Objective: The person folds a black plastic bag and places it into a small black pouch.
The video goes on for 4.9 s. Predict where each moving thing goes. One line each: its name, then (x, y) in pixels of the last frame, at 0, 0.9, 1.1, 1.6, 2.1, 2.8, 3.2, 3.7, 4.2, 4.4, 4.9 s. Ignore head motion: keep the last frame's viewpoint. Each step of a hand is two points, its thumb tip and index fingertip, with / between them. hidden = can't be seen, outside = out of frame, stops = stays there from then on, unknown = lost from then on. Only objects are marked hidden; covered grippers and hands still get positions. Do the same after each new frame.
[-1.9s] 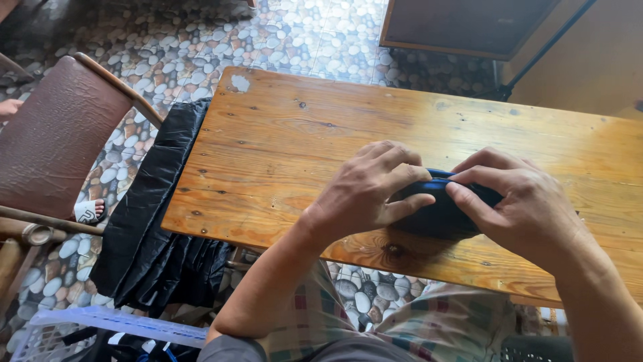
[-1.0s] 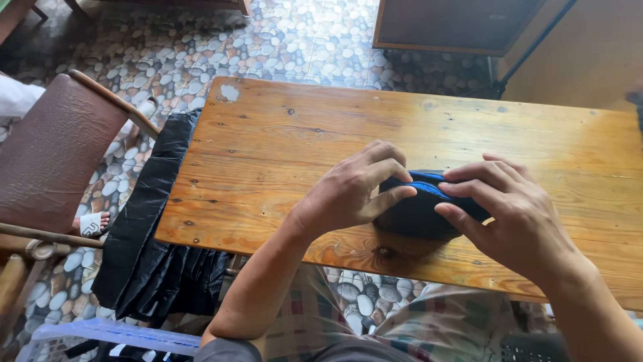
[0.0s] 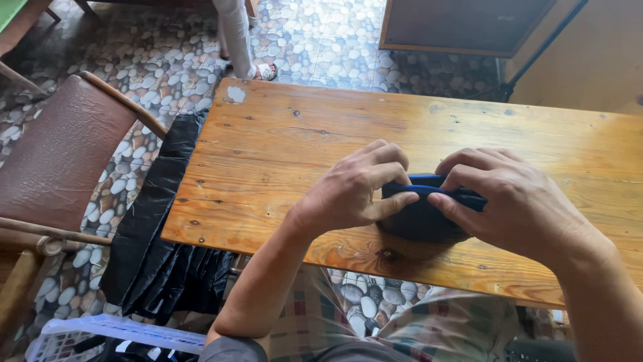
small black pouch with blue zipper: (430, 209) (422, 206) (422, 207) (415, 207) (412, 209) (405, 211) (413, 208) (410, 206) (396, 194) (399, 193) (421, 189)
left hand: (414, 200)/(404, 188) (404, 186)/(407, 165) (401, 184)/(398, 159) (399, 183)/(404, 177) (395, 187)/(400, 174) (390, 194)/(396, 177) (394, 186)/(397, 185) (392, 188)/(395, 169) (362, 174)/(365, 160) (376, 186)/(381, 158) (421, 188)/(422, 165)
right hand: (433, 201)/(446, 195) (427, 187)/(428, 180) (427, 188)/(427, 181) (425, 192)/(424, 177) (376, 199)/(371, 187) (363, 202)/(350, 190) (375, 186)/(381, 188) (388, 172)/(375, 158) (432, 199)/(434, 166) (436, 199)/(439, 174) (444, 195)/(453, 180)

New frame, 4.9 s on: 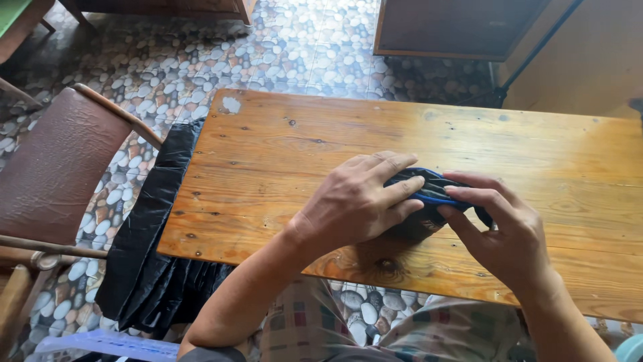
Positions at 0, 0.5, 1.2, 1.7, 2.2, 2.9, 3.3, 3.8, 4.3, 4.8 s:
small black pouch with blue zipper: (420, 203) (422, 201) (427, 205) (425, 208) (422, 210) (415, 210) (415, 212) (413, 214) (408, 210) (407, 210)
left hand: (421, 203)/(420, 179) (427, 191)/(413, 189) (427, 195)/(413, 189) (422, 209)/(413, 194) (420, 209)/(412, 193) (417, 207)/(407, 192) (415, 204)/(406, 196) (408, 195)/(416, 178) (385, 193)/(397, 174) (372, 179)/(375, 185)
right hand: (444, 209)/(452, 193) (442, 207)/(461, 180) (448, 210)/(450, 202) (447, 210)/(451, 211) (435, 211)/(452, 202) (441, 207)/(451, 205) (441, 206)/(441, 172) (432, 203)/(431, 187) (423, 198)/(421, 191) (423, 196)/(421, 189)

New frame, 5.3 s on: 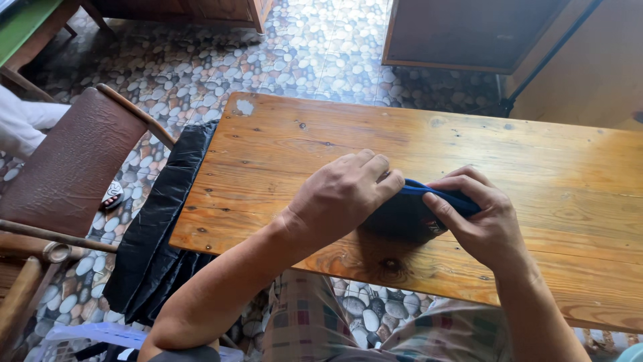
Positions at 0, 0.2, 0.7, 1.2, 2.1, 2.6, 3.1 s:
small black pouch with blue zipper: (412, 210) (412, 212) (423, 213) (426, 210) (439, 191) (451, 179) (434, 176)
left hand: (383, 180)/(390, 182) (396, 180)/(402, 182) (440, 186)/(443, 188) (435, 182)/(448, 180) (446, 160)/(444, 127) (438, 197)/(429, 149) (431, 201)/(419, 153)
right hand: (428, 197)/(426, 190) (421, 201)/(424, 190) (433, 200)/(454, 175) (453, 218)/(465, 201) (482, 175)/(478, 168) (487, 172)/(504, 146) (439, 173)/(449, 147)

